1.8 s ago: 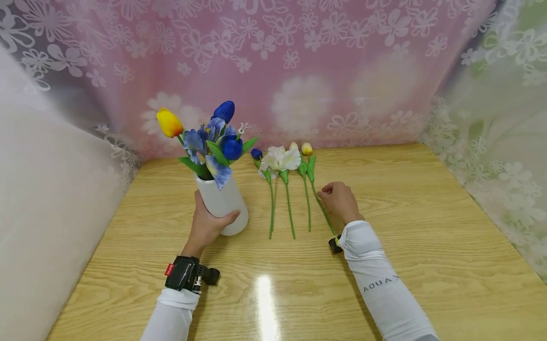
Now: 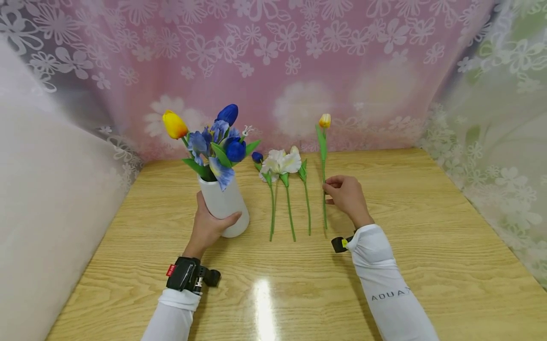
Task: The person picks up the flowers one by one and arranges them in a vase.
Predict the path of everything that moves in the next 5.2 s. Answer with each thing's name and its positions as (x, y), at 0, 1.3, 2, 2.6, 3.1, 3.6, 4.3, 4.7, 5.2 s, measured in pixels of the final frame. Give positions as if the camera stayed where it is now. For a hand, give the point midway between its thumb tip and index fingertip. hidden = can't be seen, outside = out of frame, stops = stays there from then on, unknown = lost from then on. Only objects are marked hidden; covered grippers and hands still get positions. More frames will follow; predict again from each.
cream tulip with yellow base: (323, 159) (255, 71) (246, 71) (220, 89) (207, 96) (202, 142) (213, 154) stops
right hand: (327, 184) (246, 144) (228, 140) (220, 154) (217, 166) (229, 178) (272, 179) (301, 183) (312, 195)

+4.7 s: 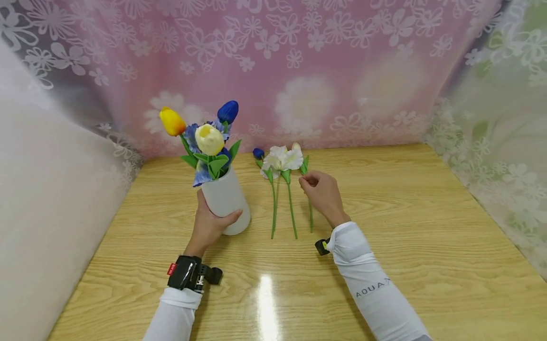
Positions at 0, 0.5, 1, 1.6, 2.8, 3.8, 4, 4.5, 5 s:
ivory white tulip: (307, 178) (307, 178) (305, 182) (307, 182) (302, 103) (261, 84) (256, 83) (252, 82) (256, 85)
right hand: (303, 181) (314, 192) (312, 199) (313, 201) (294, 145) (244, 134) (240, 135) (233, 137) (234, 139)

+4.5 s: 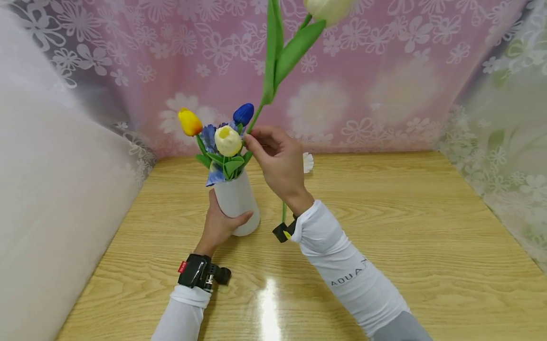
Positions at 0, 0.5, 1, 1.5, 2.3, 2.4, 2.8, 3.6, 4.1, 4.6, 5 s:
ivory white tulip: (273, 85) (277, 88) (265, 99) (243, 105) (256, 158) stops
pale yellow tulip: (300, 190) (300, 190) (300, 190) (300, 190) (300, 190) (300, 190) (300, 190) (301, 190) (310, 182) (317, 144) (322, 109)
right hand: (250, 139) (251, 141) (243, 151) (241, 164) (277, 191) (285, 193) (304, 199) (305, 207) (312, 192) (312, 176) (304, 161)

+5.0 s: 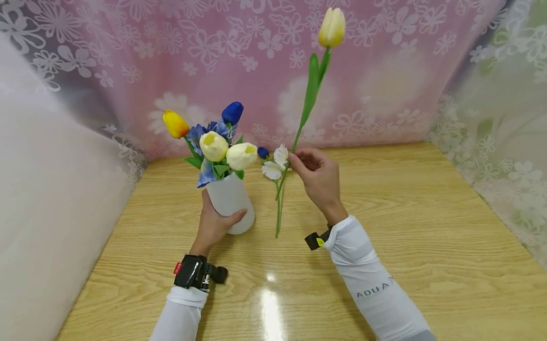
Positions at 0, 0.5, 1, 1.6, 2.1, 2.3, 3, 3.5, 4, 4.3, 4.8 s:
pale yellow tulip: (309, 104) (311, 99) (288, 86) (253, 84) (244, 92) (245, 101) (237, 113) (238, 123) stops
right hand: (294, 157) (274, 145) (256, 140) (242, 145) (242, 162) (241, 166) (241, 163) (247, 174) (281, 187) (285, 199) (286, 197)

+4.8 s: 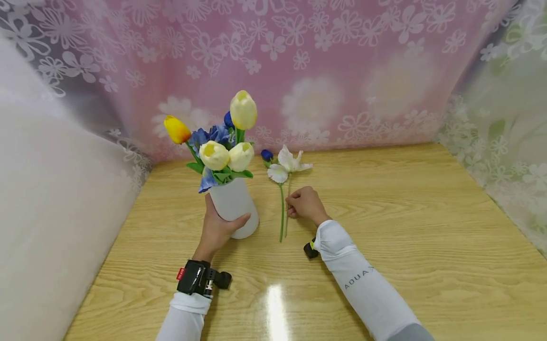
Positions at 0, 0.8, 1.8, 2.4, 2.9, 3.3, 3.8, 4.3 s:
white iris: (289, 172) (313, 92) (233, 86) (240, 104) (249, 109) stops
right hand: (290, 201) (283, 143) (243, 147) (247, 163) (255, 173) (274, 180) (285, 193) (287, 202)

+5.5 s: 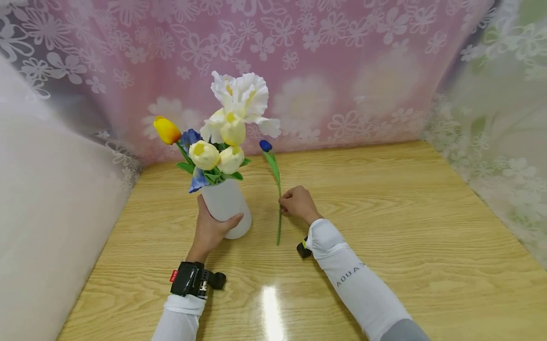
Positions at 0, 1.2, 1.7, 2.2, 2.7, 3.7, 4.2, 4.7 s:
blue tulip: (279, 182) (320, 129) (331, 107) (297, 106) (277, 104) (268, 150) stops
right hand: (284, 201) (278, 165) (256, 146) (242, 144) (237, 148) (235, 172) (254, 184) (286, 192)

